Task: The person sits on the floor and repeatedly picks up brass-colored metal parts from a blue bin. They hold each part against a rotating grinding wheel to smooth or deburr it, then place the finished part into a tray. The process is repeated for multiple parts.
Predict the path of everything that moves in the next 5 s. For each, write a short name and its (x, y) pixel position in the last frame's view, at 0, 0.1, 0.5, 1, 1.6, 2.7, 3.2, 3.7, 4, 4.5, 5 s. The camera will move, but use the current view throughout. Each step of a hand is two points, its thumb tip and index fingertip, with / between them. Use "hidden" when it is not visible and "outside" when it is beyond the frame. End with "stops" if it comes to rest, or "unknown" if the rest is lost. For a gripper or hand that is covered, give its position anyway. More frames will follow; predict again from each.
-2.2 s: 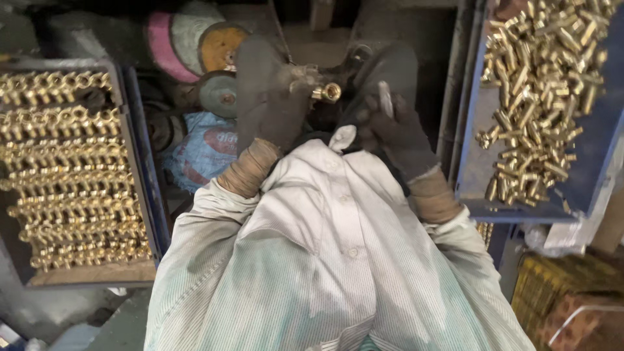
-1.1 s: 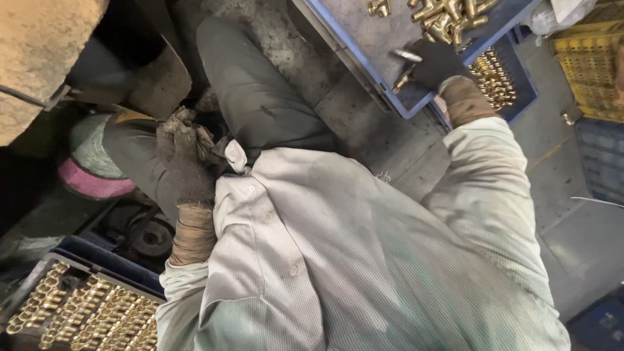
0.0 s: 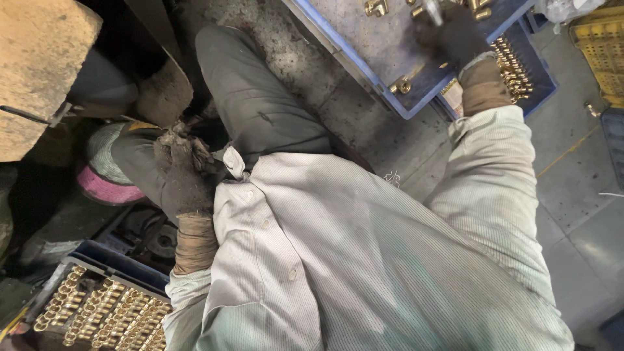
steel rod: (433, 12) (437, 0) outside outside (231, 136) (265, 138) (259, 112) (237, 131) (246, 123) (252, 135) (239, 134)
left hand: (182, 140)/(187, 130) (182, 139)/(187, 129) (183, 138)/(189, 127) (179, 144)/(185, 131) (204, 124)/(224, 117) (228, 163)/(203, 141) (191, 151)/(203, 133) (191, 155)/(204, 138) (187, 161)/(184, 135) (202, 164)/(207, 151) (191, 169)/(201, 156)
right hand: (416, 36)/(425, 23) (417, 15)/(427, 4) outside (382, 13)/outside (228, 148)/(225, 133) (268, 152)/(262, 143) (251, 122)/(234, 103) (227, 135)/(217, 123) (259, 105)/(249, 104) (265, 103)/(247, 85) outside

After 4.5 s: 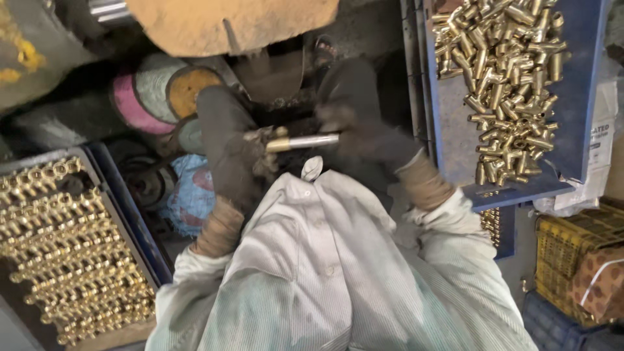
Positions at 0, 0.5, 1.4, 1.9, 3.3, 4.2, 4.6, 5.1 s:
steel rod: (312, 141) (295, 133) (314, 62) (312, 57) (315, 99) (296, 71) (301, 69) (299, 78)
brass tee fitting: (278, 143) (262, 137) (287, 70) hidden (277, 104) (277, 81) (285, 81) (282, 89)
reddish-brown polishing compound block: (447, 5) outside (282, 93) (278, 91) outside stops
left hand: (256, 142)/(263, 133) (239, 140)/(250, 133) (275, 77)/(277, 73) (266, 67)/(270, 71) (256, 115)/(258, 104) (250, 74)/(250, 62) (254, 69)/(251, 60) (258, 78)/(258, 78)
right hand: (348, 123)/(339, 101) outside (291, 88)/(283, 89) (284, 79)/(275, 87) (356, 62)/(353, 67) (313, 63)/(311, 59) (322, 60)/(319, 68) (309, 64)/(307, 68)

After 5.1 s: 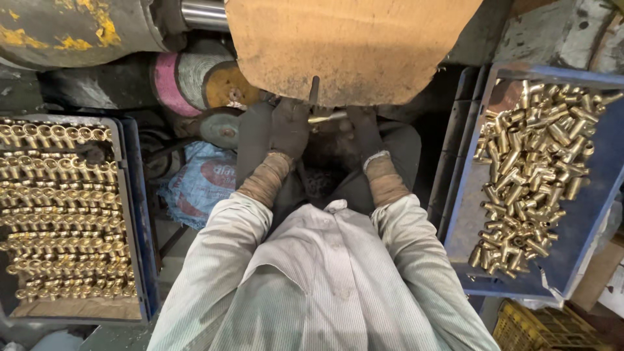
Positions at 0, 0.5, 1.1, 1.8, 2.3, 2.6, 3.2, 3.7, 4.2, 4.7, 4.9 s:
steel rod: (338, 115) (335, 109) (338, 106) (343, 107) (347, 129) (343, 114) (345, 116) (351, 115) (355, 114) (341, 121) (339, 119)
brass tee fitting: (319, 119) (314, 115) (313, 112) (322, 111) (326, 117) (326, 108) (322, 108) (330, 114) (330, 114) (323, 114) (323, 111)
left hand: (304, 105)/(303, 103) (300, 112)/(299, 107) (300, 112)/(300, 105) (306, 97)/(310, 89) (309, 94)/(311, 80) (316, 101)/(313, 79) (308, 90)/(312, 85) (316, 97)/(317, 87) (319, 104)/(319, 95) (309, 100)/(311, 83) (308, 96)/(312, 83)
right hand: (350, 104)/(347, 107) (350, 100)/(348, 102) (354, 108)/(350, 111) (347, 107)/(345, 105) (348, 142)/(350, 128) (347, 123)/(348, 112) (349, 123)/(349, 113) (352, 134)/(347, 120) (366, 133)/(357, 125) (350, 130)/(350, 119) (346, 122)/(344, 115)

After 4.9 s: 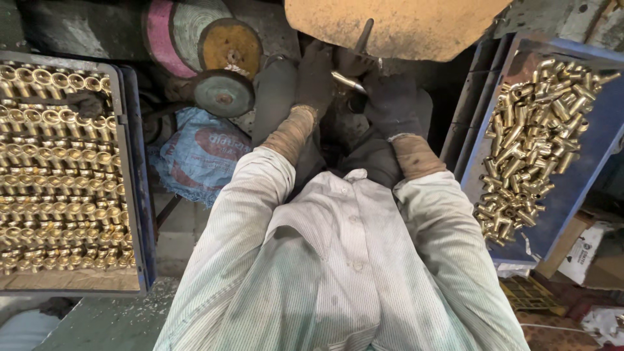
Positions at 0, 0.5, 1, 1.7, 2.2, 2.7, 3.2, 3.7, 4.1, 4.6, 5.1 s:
steel rod: (360, 89) (366, 89) (370, 89) (363, 90) (373, 98) (357, 88) (355, 83) (354, 82) (352, 85) (350, 84) (363, 81)
brass tee fitting: (343, 80) (343, 81) (347, 88) (339, 83) (349, 95) (335, 87) (332, 82) (331, 89) (327, 91) (326, 90) (341, 86)
left hand: (327, 64)/(331, 49) (332, 72)/(332, 54) (332, 76)/(335, 64) (330, 67)/(329, 60) (337, 82)/(339, 56) (325, 72)/(321, 68) (322, 72)/(317, 62) (322, 77)/(319, 74) (318, 82)/(319, 71) (321, 74)/(319, 70) (326, 72)/(326, 66)
right hand: (368, 92)/(368, 84) (367, 97)/(371, 90) (368, 106)/(369, 82) (370, 104)/(372, 85) (391, 93)/(382, 89) (369, 84)/(366, 79) (364, 90)/(367, 75) (364, 72)/(357, 81) (365, 80)/(361, 74) (356, 90)/(353, 81) (368, 85)/(369, 70)

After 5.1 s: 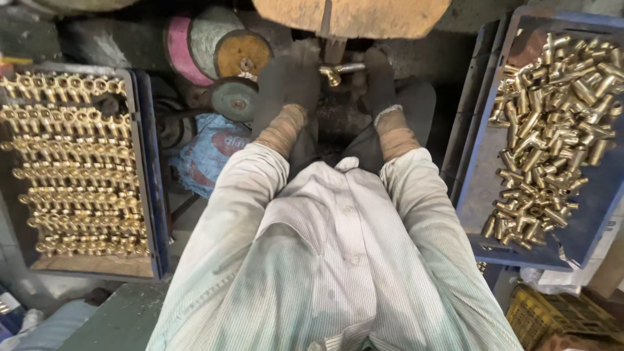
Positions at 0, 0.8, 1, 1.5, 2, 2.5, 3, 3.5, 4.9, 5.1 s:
steel rod: (352, 67) (343, 81) (343, 83) (353, 86) (343, 91) (332, 84) (321, 84) (368, 92) (349, 183) (351, 188)
brass tee fitting: (331, 74) (329, 75) (329, 76) (334, 83) (327, 92) (316, 83) (308, 80) (348, 89) (357, 148) (363, 153)
left hand: (312, 60)/(313, 54) (313, 46)/(329, 57) (314, 43)/(329, 56) (331, 68)/(330, 65) (321, 82)/(318, 48) (314, 68)/(312, 66) (301, 53)/(314, 65) (331, 57)/(341, 74) (377, 117)/(378, 116) (377, 121)/(387, 114)
right hand: (360, 71)/(359, 56) (353, 91)/(349, 67) (352, 92)/(346, 69) (360, 105)/(352, 101) (350, 102)/(340, 94) (348, 93)/(345, 88) (341, 92)/(339, 76) (367, 109)/(371, 88) (329, 211)/(331, 174) (325, 214)/(329, 186)

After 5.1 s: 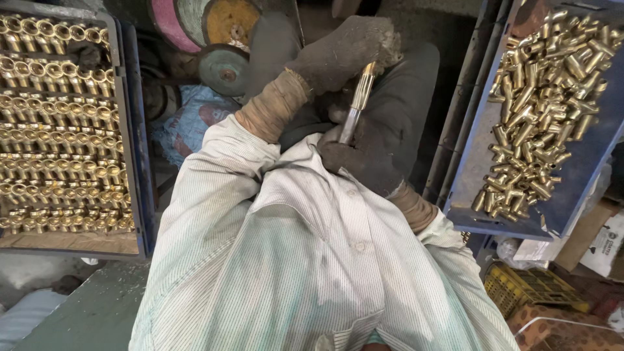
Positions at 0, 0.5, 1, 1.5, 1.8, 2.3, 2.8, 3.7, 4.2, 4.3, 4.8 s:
steel rod: (351, 124) (355, 123) (304, 121) (268, 122) (269, 113) (298, 107) (309, 120) (298, 115) (349, 94) (364, 87) (349, 42)
brass tee fitting: (364, 88) (362, 89) (285, 88) (261, 89) (263, 80) (288, 78) (297, 88) (286, 83) (323, 64) (339, 59) (334, 35)
reddish-brown polishing compound block: (529, 18) (529, 18) (510, 8) (495, 1) outside (378, 37) (335, 40) (460, 28) (529, 22) stops
left hand: (378, 56)/(389, 47) (376, 65)/(386, 57) (276, 67)/(285, 59) (272, 60)/(280, 58) (277, 57)/(286, 57) (290, 60)/(299, 61) (298, 66)/(308, 70) (286, 59)/(297, 69) (313, 28)/(322, 41) (327, 25)/(333, 39) outside/(337, 8)
right hand: (324, 150)/(327, 124) (332, 148)/(334, 117) (465, 43)/(460, 50) outside (514, 13)/outside (373, 52)/(377, 30) (331, 43)/(327, 40) (521, 24)/(530, 15) (417, 75)/(406, 65) (379, 85)/(364, 79) (363, 53)/(365, 42)

